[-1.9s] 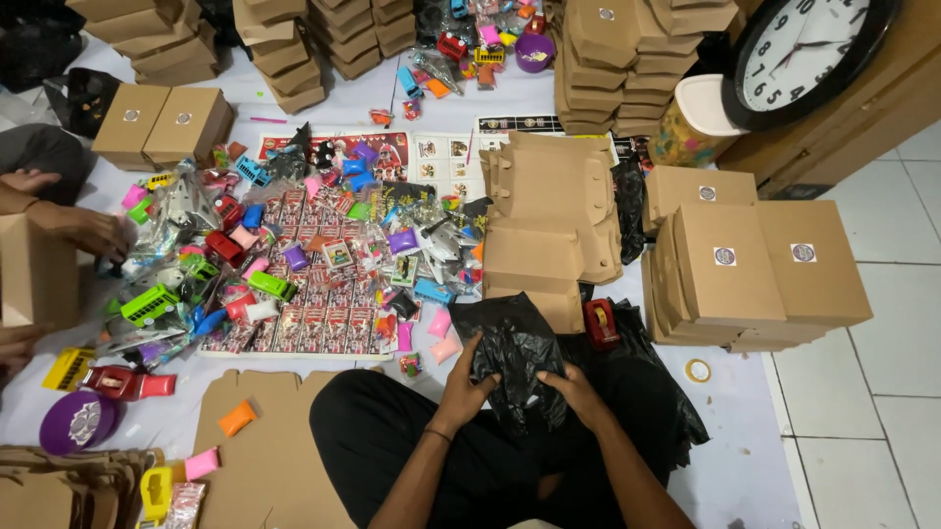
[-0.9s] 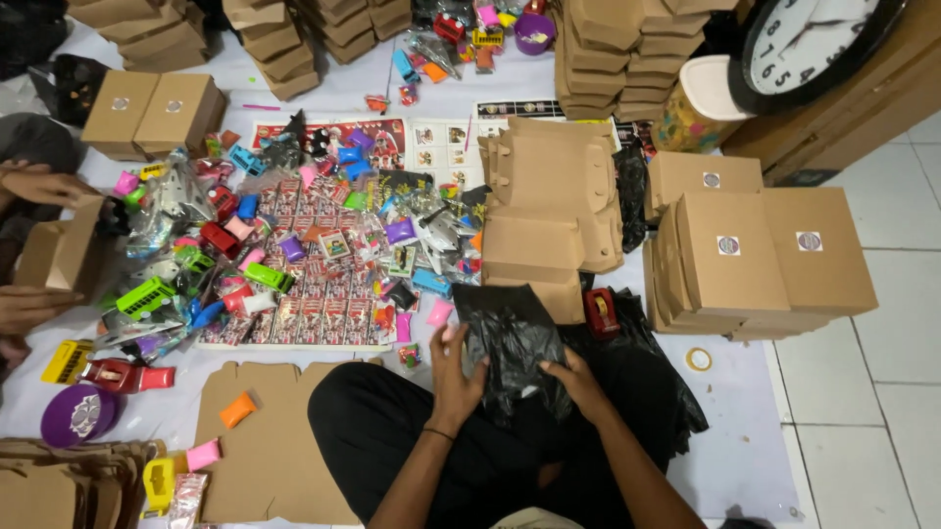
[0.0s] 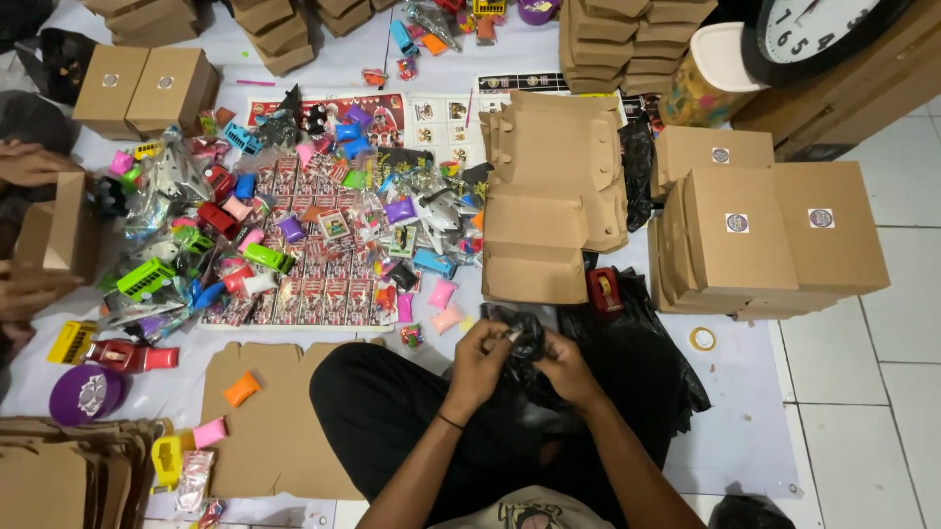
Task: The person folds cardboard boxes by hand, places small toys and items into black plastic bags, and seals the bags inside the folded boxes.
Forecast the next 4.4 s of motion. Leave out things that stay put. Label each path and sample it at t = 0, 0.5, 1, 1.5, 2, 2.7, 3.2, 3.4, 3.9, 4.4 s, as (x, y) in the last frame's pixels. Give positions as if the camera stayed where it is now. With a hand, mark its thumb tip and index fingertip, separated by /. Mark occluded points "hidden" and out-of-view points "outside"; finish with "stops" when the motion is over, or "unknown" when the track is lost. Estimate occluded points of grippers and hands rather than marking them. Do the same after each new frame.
black plastic bag: (522, 345) (521, 360) (506, 347) (492, 360) (506, 356) (515, 350) (491, 305) (480, 292) (434, 247) (431, 250)
left hand: (507, 343)/(509, 335) (523, 362)/(534, 342) (463, 342)/(477, 329) (461, 322)/(464, 335) (458, 329)/(456, 306) (481, 369)/(474, 331) (434, 283)/(445, 278) (429, 272)/(429, 246) (402, 268)/(389, 236) (395, 289)/(384, 238)
right hand: (524, 353)/(519, 337) (536, 338)/(527, 322) (547, 349)/(539, 337) (539, 362)/(536, 347) (560, 348)/(555, 328) (563, 329)/(557, 329) (543, 278)/(544, 266) (541, 249)/(542, 249) (500, 287)/(498, 290) (449, 325)/(436, 306)

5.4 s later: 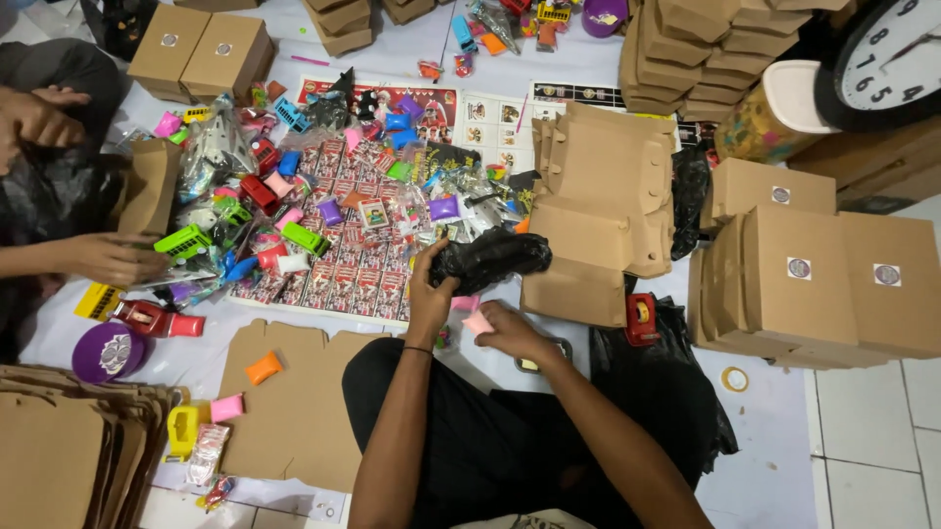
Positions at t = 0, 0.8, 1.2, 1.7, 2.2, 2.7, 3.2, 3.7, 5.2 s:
black plastic bag: (491, 259) (518, 277) (517, 281) (512, 279) (518, 283) (524, 281) (535, 314) (564, 308) (583, 342)
light pink clay packet: (476, 322) (551, 315) (548, 308) (552, 308) (552, 315) (566, 314) hidden hidden hidden
left hand: (458, 286)/(448, 239) (537, 312)/(535, 320) (542, 323)/(543, 311) (545, 329)/(545, 316) (550, 336)/(546, 322) (558, 340)/(556, 317) (592, 397)/(610, 392) (615, 413)/(619, 390) (557, 331)/(556, 316)
right hand: (479, 338)/(478, 308) (550, 337)/(541, 298) (556, 322)/(565, 277) (538, 304)/(539, 302) (548, 316)/(552, 313) (565, 309)/(566, 305) (575, 317)/(559, 307) (585, 317)/(568, 308) (611, 318)/(593, 312)

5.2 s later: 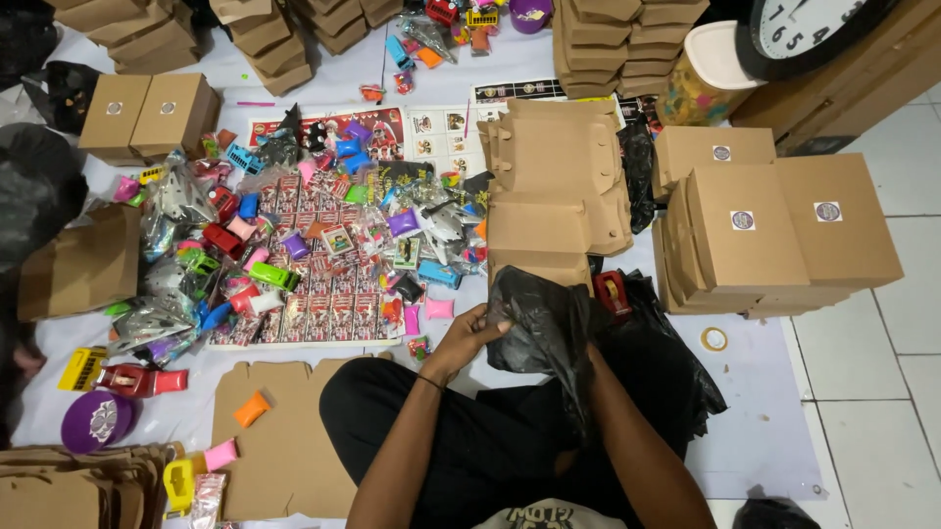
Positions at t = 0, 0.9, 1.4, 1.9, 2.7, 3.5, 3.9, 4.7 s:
black plastic bag: (541, 331) (536, 320) (501, 265) (509, 265) (534, 267) (531, 265) (521, 263) (502, 259)
left hand: (509, 324)/(510, 309) (494, 314)/(489, 300) (471, 303)/(462, 290) (499, 322)/(490, 301) (488, 312)/(470, 296) (506, 324)/(500, 306) (497, 319)/(489, 299) (500, 322)/(493, 302)
right hand: (565, 303)/(550, 300) (587, 290)/(585, 278) (523, 335)/(520, 322) (514, 313)/(519, 298) (524, 316)/(530, 303) (517, 321)/(523, 303) (524, 312)/(528, 298) (518, 304)/(522, 302)

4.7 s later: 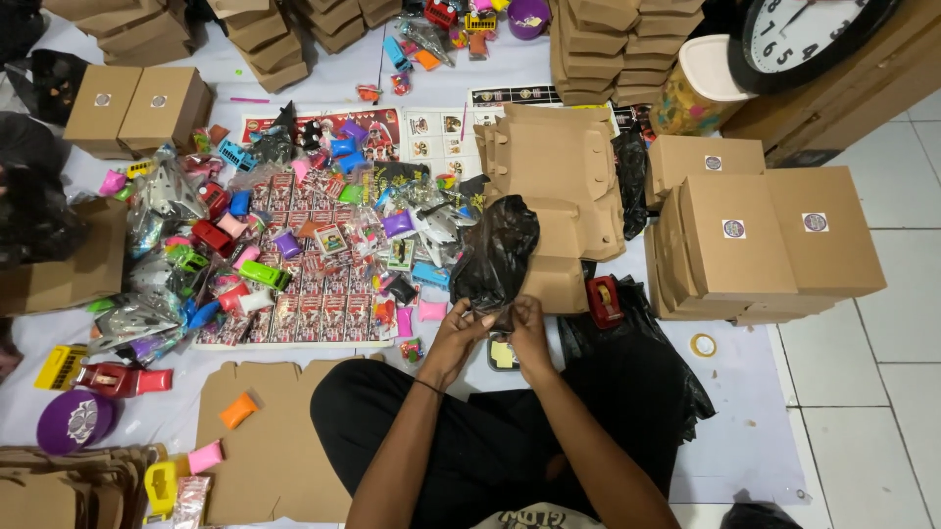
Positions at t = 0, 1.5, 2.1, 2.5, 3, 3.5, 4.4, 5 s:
black plastic bag: (496, 257) (526, 287) (515, 325) (505, 330) (513, 339) (522, 349) (509, 337) (516, 328)
left hand: (493, 320)/(486, 300) (526, 307)/(530, 287) (510, 320)/(516, 304) (504, 322)/(506, 315) (510, 322)/(510, 317) (495, 317)/(506, 306) (507, 337)/(499, 306) (494, 322)/(507, 303)
right hand: (510, 303)/(514, 301) (514, 334)/(517, 324) (520, 317)/(518, 303) (511, 315)/(529, 294) (515, 325)/(514, 299) (538, 322)/(525, 307) (524, 322)/(524, 313) (524, 332)/(527, 308)

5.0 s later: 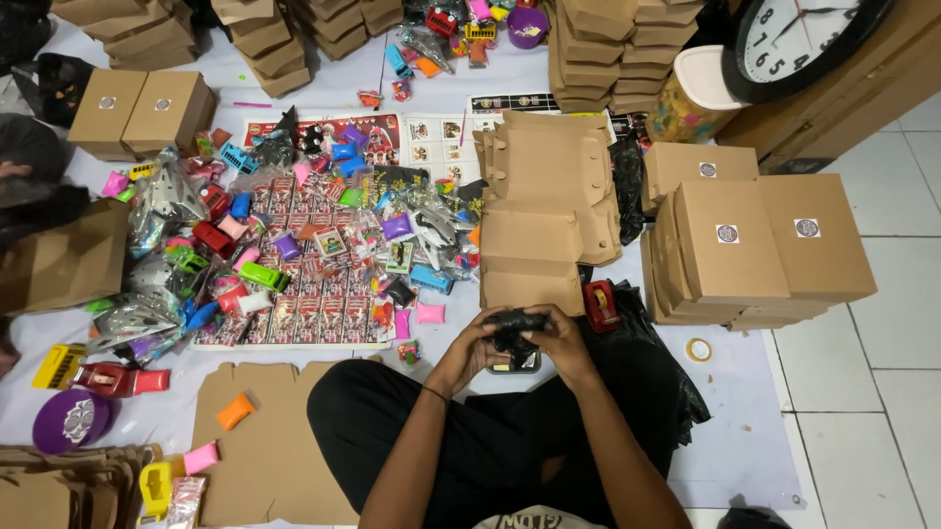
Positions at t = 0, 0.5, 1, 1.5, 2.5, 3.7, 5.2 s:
black plastic bag: (515, 331) (508, 327) (518, 324) (549, 319) (574, 310) (489, 323) (464, 316)
brown cardboard box with hinged lid: (531, 263) (531, 263) (531, 263) (531, 263) (530, 260) (530, 275) (482, 261)
left hand: (493, 324)/(506, 306) (503, 329)/(497, 297) (523, 337)/(504, 318) (503, 317)/(494, 296) (492, 299)/(475, 284) (487, 314)/(480, 300) (464, 301)/(455, 299)
right hand: (522, 335)/(525, 311) (527, 317)/(537, 296) (531, 317)/(542, 307) (551, 318)/(565, 301) (574, 310)/(586, 289) (485, 337)/(491, 308) (516, 356)/(511, 348)

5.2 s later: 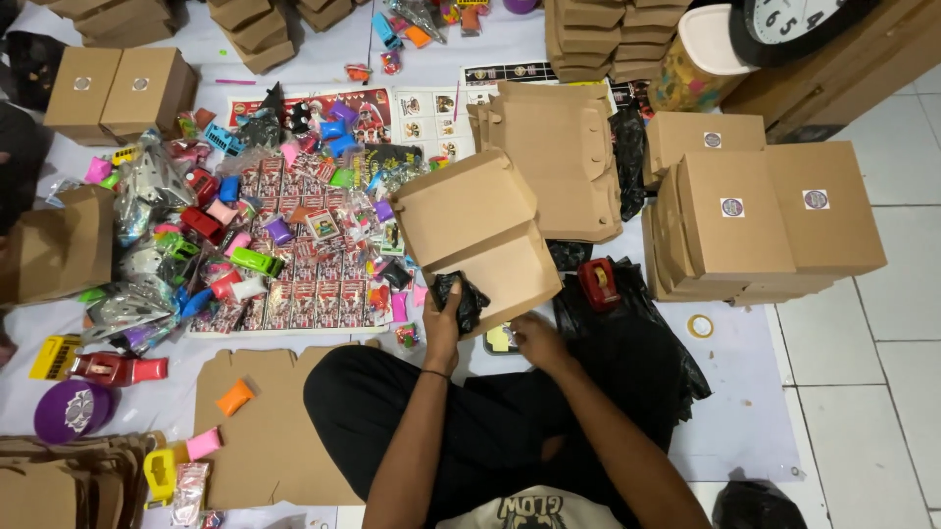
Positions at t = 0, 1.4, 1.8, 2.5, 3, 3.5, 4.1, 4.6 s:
black plastic bag: (460, 300) (460, 301) (459, 300) (478, 304) (486, 307) (490, 313) (487, 308) (495, 324)
brown cardboard box with hinged lid: (478, 242) (482, 245) (480, 242) (506, 255) (520, 262) (527, 270) (526, 291) (529, 305)
small round logo sticker: hidden (519, 334) (529, 322) (530, 288) (516, 301) (522, 307) (522, 308) hidden
left hand: (460, 285)/(451, 282) (461, 285)/(450, 283) (460, 285)/(451, 283) (478, 290)/(467, 284) (490, 294)/(476, 284) (491, 294)/(474, 284) (437, 277)/(467, 274) (438, 274)/(479, 281)
right hand: (515, 337)/(510, 330) (522, 331)/(520, 332) (537, 325)/(535, 320) (543, 281)/(539, 285) (532, 298)/(523, 283) (584, 253)/(584, 249) (586, 274)/(583, 262) (595, 285)/(582, 266)

